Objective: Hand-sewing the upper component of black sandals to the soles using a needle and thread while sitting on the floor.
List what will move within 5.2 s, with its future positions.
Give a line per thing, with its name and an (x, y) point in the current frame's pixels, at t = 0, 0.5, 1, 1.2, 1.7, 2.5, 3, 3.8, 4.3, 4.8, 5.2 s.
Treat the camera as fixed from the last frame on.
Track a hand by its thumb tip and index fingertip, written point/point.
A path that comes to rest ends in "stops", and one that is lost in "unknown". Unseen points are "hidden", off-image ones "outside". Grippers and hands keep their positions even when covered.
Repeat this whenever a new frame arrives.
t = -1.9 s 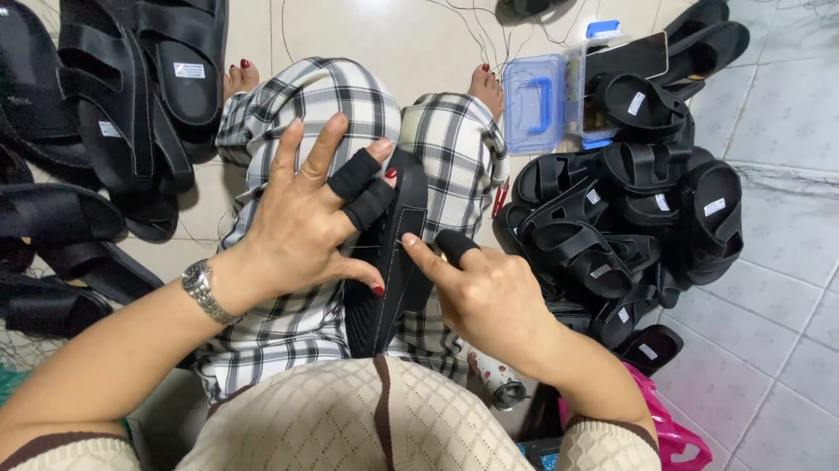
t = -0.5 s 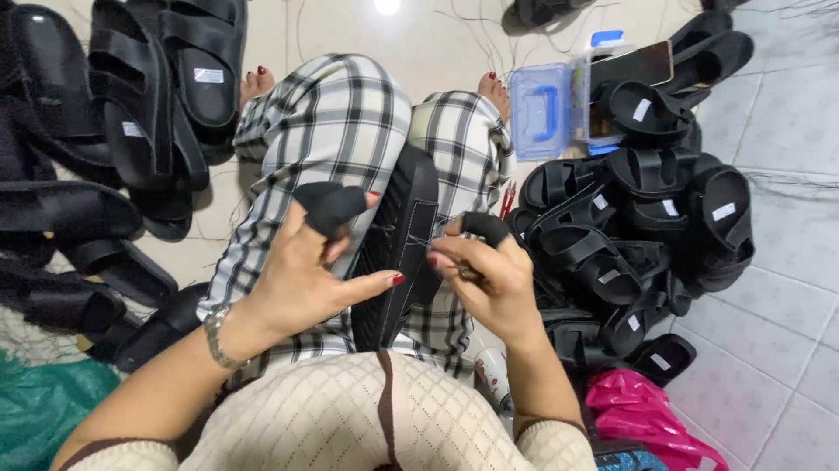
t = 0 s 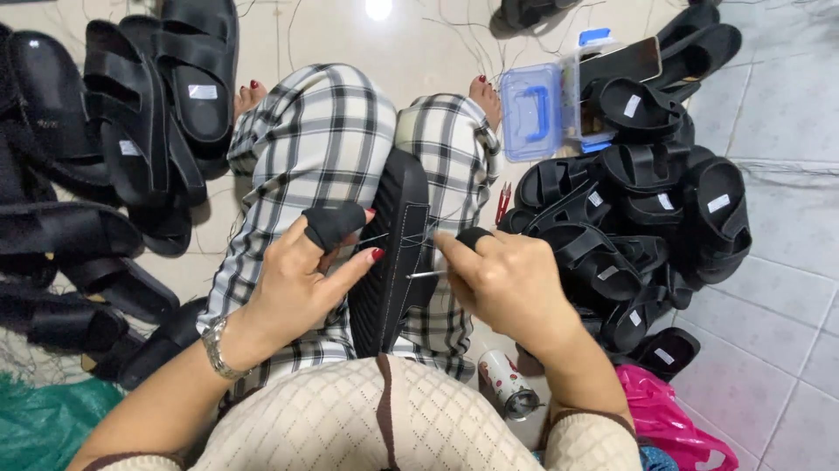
wooden-handled sewing awl: (443, 273) (555, 257) (497, 262) (501, 221) (452, 240) (440, 241) (428, 230) (491, 273) (453, 243) (431, 226) (424, 233)
thin sewing thread: (409, 239) (413, 236) (423, 247) (420, 231) (402, 237) (379, 240) (378, 261) (415, 241) (397, 241) (378, 242) (378, 250)
left hand: (372, 254)/(368, 216) (243, 209)/(227, 191) (393, 263)/(373, 216) (375, 285)/(330, 294) (298, 207)/(263, 127) (392, 275)/(403, 178) (365, 284)/(364, 272) (355, 245)/(351, 202) (385, 277)/(398, 169) (359, 281)/(357, 269) (359, 273)/(356, 262)
right hand: (455, 266)/(439, 247) (545, 230)/(544, 196) (465, 271)/(459, 279) (461, 208)/(460, 217) (452, 254)/(426, 225) (452, 268)/(421, 226) (436, 240)/(432, 229) (493, 283)/(475, 241) (463, 261)/(427, 218) (443, 243)/(437, 229) (433, 243)/(430, 229)

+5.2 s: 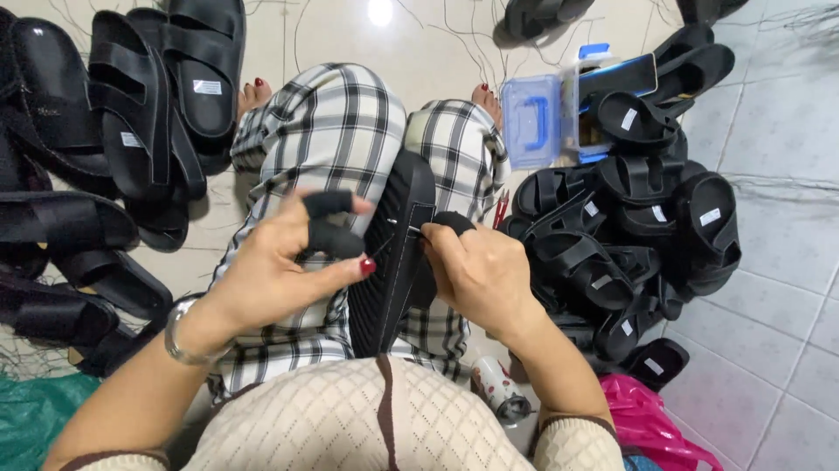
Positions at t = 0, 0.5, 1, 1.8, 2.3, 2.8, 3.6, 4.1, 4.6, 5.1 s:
wooden-handled sewing awl: (422, 232) (440, 251) (454, 259) (440, 265) (475, 256) (506, 223) (457, 228) (450, 235) (432, 225) (423, 222)
thin sewing thread: (378, 247) (390, 237) (410, 237) (419, 230) (432, 240) (434, 241) (405, 219) (405, 219) (394, 237) (398, 228)
left hand: (358, 269)/(356, 258) (370, 254)/(377, 234) (372, 238)/(378, 220) (363, 231)/(358, 224) (363, 250)/(351, 238) (384, 263)/(344, 255) (375, 266)/(387, 150) (396, 273)/(407, 173) (386, 251)/(367, 214) (386, 250)/(382, 228)
right hand: (431, 242)/(429, 228) (453, 260)/(424, 237) (425, 264)/(423, 262) (464, 260)/(450, 229) (453, 258)/(460, 209) (470, 206)/(463, 216) (463, 249)/(430, 216) (465, 261)/(428, 214) (440, 231)/(435, 211) (439, 233)/(430, 220)

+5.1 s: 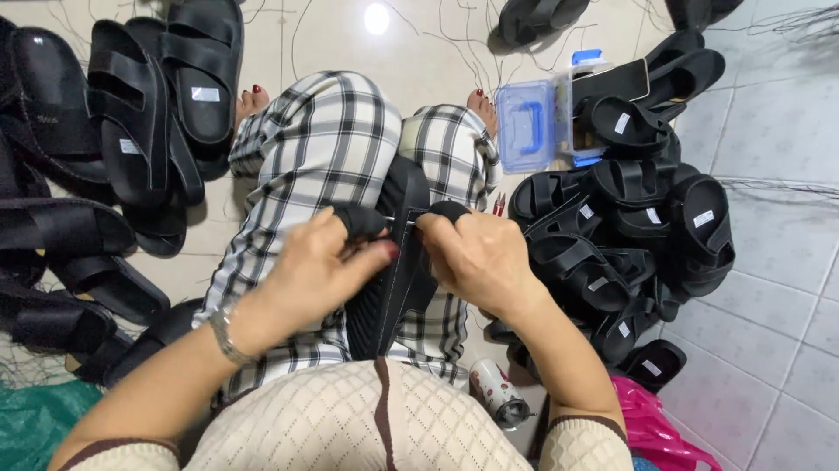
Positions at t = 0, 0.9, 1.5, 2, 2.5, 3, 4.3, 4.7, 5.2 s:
wooden-handled sewing awl: (417, 224) (465, 252) (435, 253) (436, 254) (617, 249) (488, 225) (456, 228) (436, 222) (427, 211)
thin sewing thread: (389, 228) (407, 224) (386, 222) (397, 228) (418, 213) (416, 229) (382, 226) stops
left hand: (381, 251)/(378, 230) (386, 267)/(373, 192) (378, 237)/(380, 202) (375, 236)/(379, 210) (251, 188)/(237, 175) (393, 247)/(370, 217) (393, 258)/(401, 173) (391, 255)/(397, 181) (360, 244)/(351, 238)
right hand: (433, 234)/(423, 222) (432, 250)/(434, 237) (433, 256)/(428, 245) (452, 250)/(450, 248) (590, 221)/(608, 191) (458, 225)/(453, 234) (465, 250)/(428, 208) (446, 238)/(421, 212) (434, 222)/(433, 211)

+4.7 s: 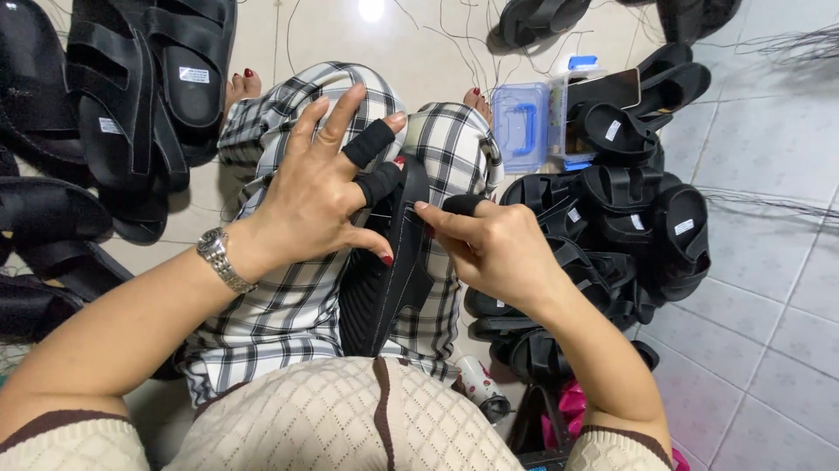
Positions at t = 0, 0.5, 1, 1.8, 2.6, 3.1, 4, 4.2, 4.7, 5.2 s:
wooden-handled sewing awl: (439, 220) (431, 208) (426, 212) (523, 281) (461, 263) (517, 232) (500, 202) (506, 220) (462, 216) (458, 215)
thin sewing thread: (383, 221) (384, 221) (379, 216) (422, 226) (409, 217) (414, 208) (422, 208) (408, 206) (388, 209) (388, 209)
left hand: (389, 252)/(398, 175) (361, 241)/(352, 233) (358, 251)/(362, 232) (380, 259)/(388, 220) (364, 238)/(371, 197) (291, 195)/(251, 220) (357, 279)/(334, 290) (200, 152)/(169, 175) (384, 265)/(400, 162) (387, 265)/(407, 165)
right hand: (448, 236)/(424, 209) (437, 220)/(436, 209) (430, 222)/(430, 211) (513, 288)/(475, 234) (462, 258)/(448, 226) (499, 226)/(505, 184) (465, 186)/(472, 177) (497, 220)/(478, 183) (470, 227)/(434, 201) (474, 221)/(436, 199)

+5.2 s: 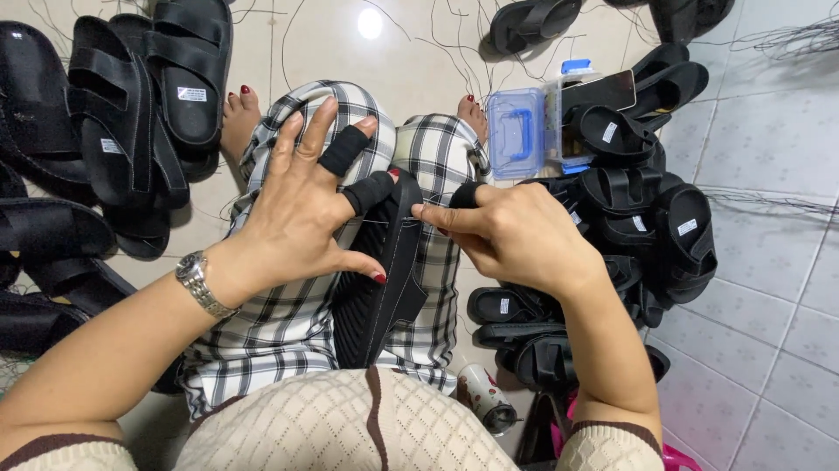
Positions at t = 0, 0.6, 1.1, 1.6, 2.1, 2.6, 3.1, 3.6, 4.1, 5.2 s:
wooden-handled sewing awl: (443, 225) (434, 222) (427, 221) (428, 211) (439, 231) (496, 246) (478, 239) (430, 242) (471, 254) (518, 185)
thin sewing thread: (376, 222) hidden hidden (370, 241) (387, 239) (408, 218) (406, 228) (401, 224) (411, 235) (405, 217)
left hand: (376, 276)/(392, 178) (381, 274)/(390, 181) (374, 274)/(386, 184) (335, 261)/(329, 253) (394, 269)/(373, 240) (363, 259)/(345, 184) (394, 278)/(376, 203) (361, 240)/(356, 237) (354, 268)/(347, 232) (257, 307)/(266, 327)
right hand: (459, 231)/(420, 211) (449, 238)/(414, 213) (436, 230)/(406, 207) (434, 226)/(437, 225) (451, 239)/(418, 225) (465, 242)/(478, 212) (439, 253)/(437, 241) (459, 238)/(439, 218) (435, 257)/(439, 228) (492, 191)/(493, 162)

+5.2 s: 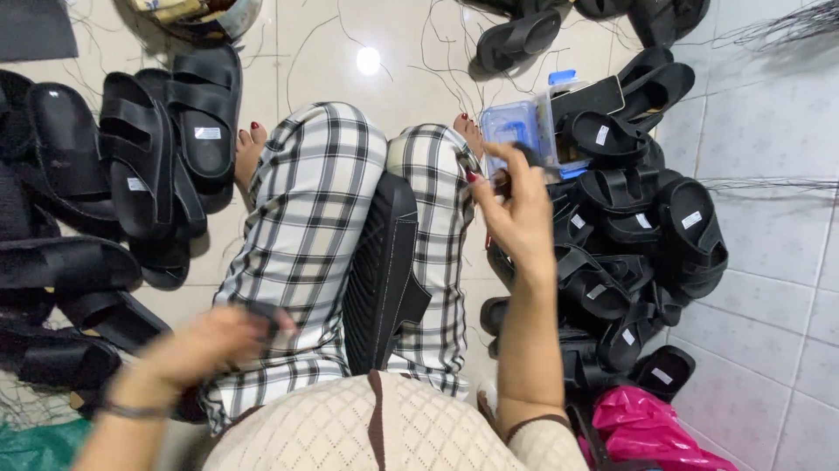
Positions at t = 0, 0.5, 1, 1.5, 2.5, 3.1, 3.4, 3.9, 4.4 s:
wooden-handled sewing awl: (499, 181) (436, 231) (417, 223) (418, 219) (447, 238) (412, 231) (454, 254) (458, 253) (517, 241)
thin sewing thread: (400, 222) (392, 225) (382, 228) (368, 232) (358, 228) (361, 226) (393, 232) (385, 224) (391, 217)
left hand: (261, 313)/(270, 334) (367, 273)/(372, 172) (372, 268)/(376, 172) (346, 256)/(331, 253) (344, 243)/(318, 219) (347, 240)/(350, 222) (354, 258)/(359, 236) (338, 244)/(342, 221) (283, 228)/(268, 242)
right hand: (473, 186)/(471, 158) (444, 250)/(407, 218) (429, 239)/(401, 207) (419, 229)/(421, 223) (494, 189)/(509, 200) (411, 234)/(410, 226) (461, 268)/(423, 238) (419, 267)/(419, 266) (508, 220)/(493, 196)

